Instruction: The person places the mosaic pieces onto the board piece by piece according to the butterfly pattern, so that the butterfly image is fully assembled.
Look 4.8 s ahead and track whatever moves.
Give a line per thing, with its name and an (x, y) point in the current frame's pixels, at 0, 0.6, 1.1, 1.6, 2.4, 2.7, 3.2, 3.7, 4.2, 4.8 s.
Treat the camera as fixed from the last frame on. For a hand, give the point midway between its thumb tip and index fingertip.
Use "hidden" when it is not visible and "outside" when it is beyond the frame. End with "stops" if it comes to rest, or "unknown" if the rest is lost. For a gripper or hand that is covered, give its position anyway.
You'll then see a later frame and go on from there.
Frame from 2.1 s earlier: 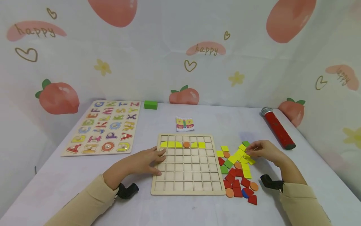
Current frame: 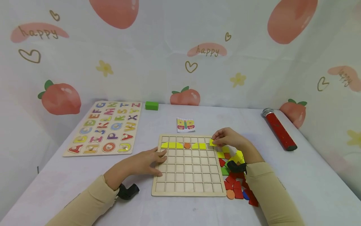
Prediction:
yellow square tile: (226, 150) (226, 150) (226, 150) (226, 150) (225, 148) (217, 142) (182, 144) (165, 150) stops
right hand: (212, 143) (209, 147) (208, 147) (218, 147) (222, 148) (215, 142) (181, 143) (162, 149) (162, 151) (186, 150)

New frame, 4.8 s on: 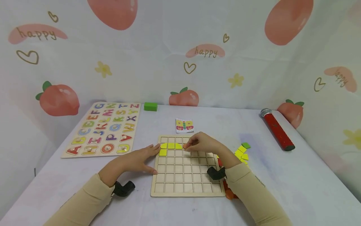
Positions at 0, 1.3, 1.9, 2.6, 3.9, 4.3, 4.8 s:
orange round tile: hidden (227, 156) (215, 147) (174, 150) (171, 153) stops
right hand: (185, 151) (224, 158) (212, 148) (173, 149) (190, 147) (207, 147) (218, 154)

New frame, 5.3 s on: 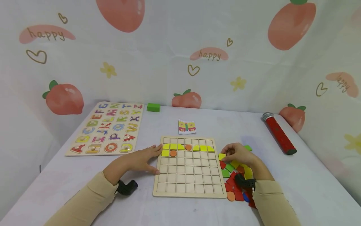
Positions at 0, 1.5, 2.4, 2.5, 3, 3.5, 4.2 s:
yellow square tile: (222, 156) (183, 151) (180, 153) stops
right hand: (221, 158) (182, 150) (179, 151) (179, 151) (179, 155) (187, 150) (229, 142)

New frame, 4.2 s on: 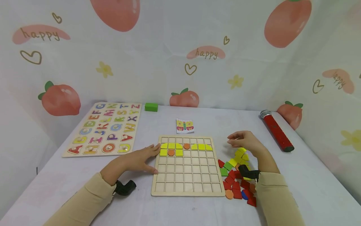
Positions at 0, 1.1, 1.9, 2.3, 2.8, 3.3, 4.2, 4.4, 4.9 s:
green square tile: hidden (245, 146) (233, 141) (216, 141) (195, 144) (187, 152) stops
right hand: (227, 140) (245, 146) (232, 138) (215, 138) (194, 142) (185, 150) (186, 152) (191, 149) (220, 142)

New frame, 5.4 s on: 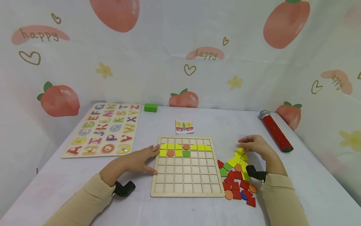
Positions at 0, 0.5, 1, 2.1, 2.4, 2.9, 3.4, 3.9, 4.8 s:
yellow square tile: (241, 151) (241, 151) (241, 150) (216, 147) (205, 149) (195, 153) stops
right hand: (238, 144) (241, 151) (241, 152) (215, 146) (204, 148) (194, 152) (193, 154) (202, 152) (234, 167)

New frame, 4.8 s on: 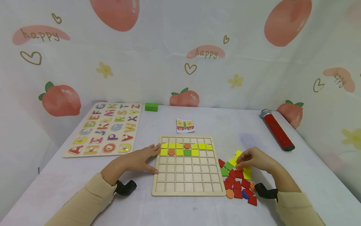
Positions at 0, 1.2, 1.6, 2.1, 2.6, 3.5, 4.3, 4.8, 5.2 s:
orange round tile: (239, 166) (232, 160) (218, 152) (202, 152) stops
right hand: (236, 166) (230, 158) (217, 151) (202, 151) (202, 152) (210, 149) (237, 152) (239, 154) (235, 149)

